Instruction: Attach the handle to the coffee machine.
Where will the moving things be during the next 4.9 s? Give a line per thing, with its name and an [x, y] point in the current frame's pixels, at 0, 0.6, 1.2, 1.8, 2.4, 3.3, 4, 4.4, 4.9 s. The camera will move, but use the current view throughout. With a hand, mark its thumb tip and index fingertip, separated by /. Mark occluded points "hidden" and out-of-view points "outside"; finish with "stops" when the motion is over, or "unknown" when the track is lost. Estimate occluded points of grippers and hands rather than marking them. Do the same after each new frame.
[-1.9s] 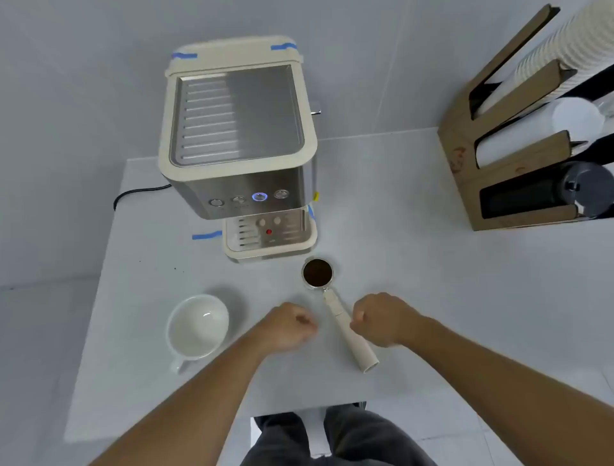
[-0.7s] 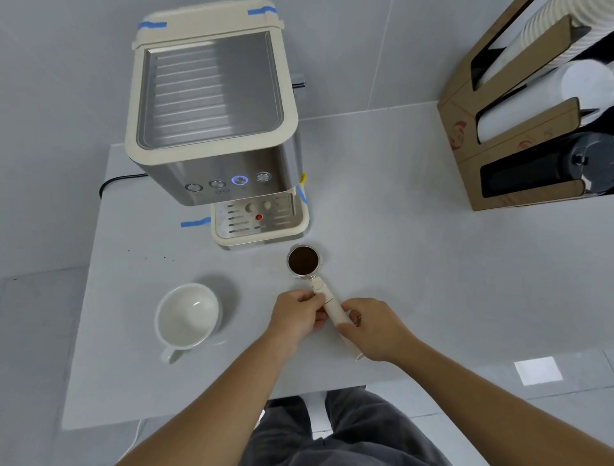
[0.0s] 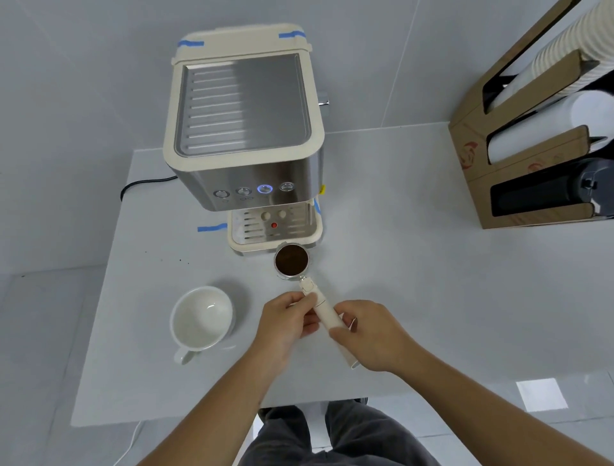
portafilter with cream handle: [319, 303] [267, 297] [237, 310] [241, 311] [252, 301] [256, 261] [247, 239] [235, 233] [226, 224]
left hand: [314, 296]/[319, 301] [263, 289]/[272, 288] [233, 295]/[242, 293] [240, 295]/[247, 293] [185, 191]/[190, 184] [265, 116]/[275, 77] stops
right hand: [330, 322]/[328, 315] [280, 320]/[281, 312] [244, 349]/[246, 336] [240, 353]/[238, 335] [246, 334]/[248, 317] [250, 285]/[249, 270] [234, 261]/[237, 245] [217, 251]/[223, 234] [208, 236]/[213, 222]

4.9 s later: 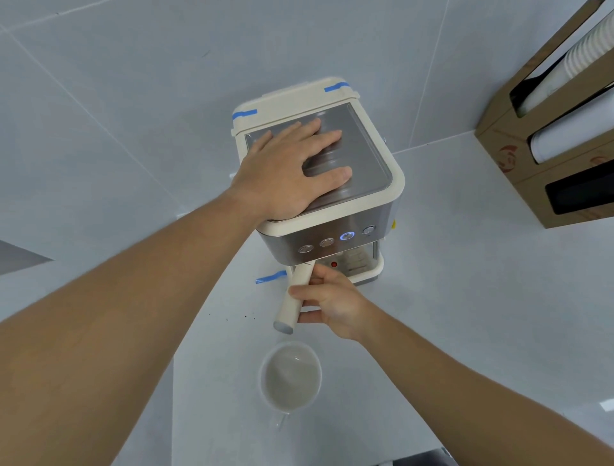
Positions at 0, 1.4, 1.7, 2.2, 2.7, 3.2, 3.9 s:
portafilter with cream handle: [302, 275] [310, 279] [296, 275] [286, 273] [271, 261] [290, 271] [270, 259]
right hand: [287, 290]/[286, 275] [299, 299]/[296, 276] [276, 290]/[283, 270] [264, 281]/[278, 266] [251, 264]/[267, 246] [267, 281]/[277, 265] [251, 259]/[267, 243]

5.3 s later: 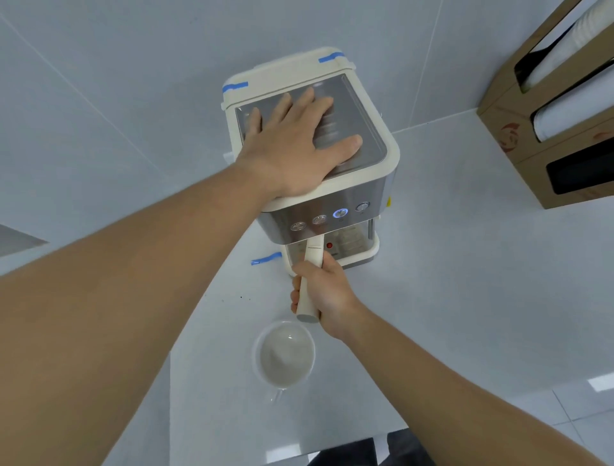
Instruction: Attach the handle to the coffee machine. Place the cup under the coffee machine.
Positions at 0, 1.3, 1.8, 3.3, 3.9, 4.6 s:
portafilter with cream handle: [314, 257] [338, 246] stops
white ceramic cup: hidden hidden hidden [275, 362] [283, 357] [348, 313]
left hand: [355, 138]/[330, 99] [356, 139]/[337, 97] [355, 138]/[335, 96] [255, 373]/[263, 366] [264, 368]/[270, 356] [324, 325]/[333, 327]
right hand: [294, 270]/[295, 262] [328, 279]/[331, 269] [342, 267]/[333, 268] [311, 350]/[311, 342] [319, 347]/[313, 339] [378, 306]/[368, 301]

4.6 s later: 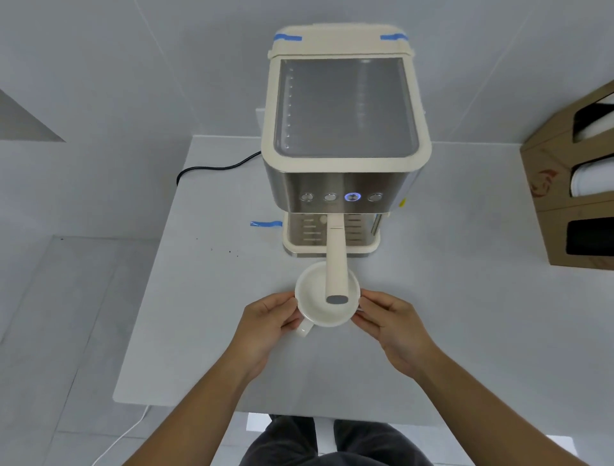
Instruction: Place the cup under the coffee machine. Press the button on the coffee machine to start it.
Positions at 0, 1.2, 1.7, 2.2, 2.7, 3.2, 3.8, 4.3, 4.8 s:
white ceramic cup: [325, 295] [330, 228] [333, 220] stops
left hand: [300, 301]/[307, 306] [300, 229]/[310, 235] [302, 216]/[303, 219] [303, 226]/[308, 226] [302, 228]/[303, 229] [299, 241]/[305, 248] [275, 216]/[287, 205] [301, 155]/[297, 154] [312, 153]/[317, 127]
right hand: [356, 300]/[349, 293] [351, 251]/[344, 232] [352, 239]/[347, 222] [351, 240]/[347, 223] [351, 239]/[344, 223] [362, 243]/[355, 236] [414, 211]/[401, 207] [376, 185]/[371, 152] [353, 195]/[358, 143]

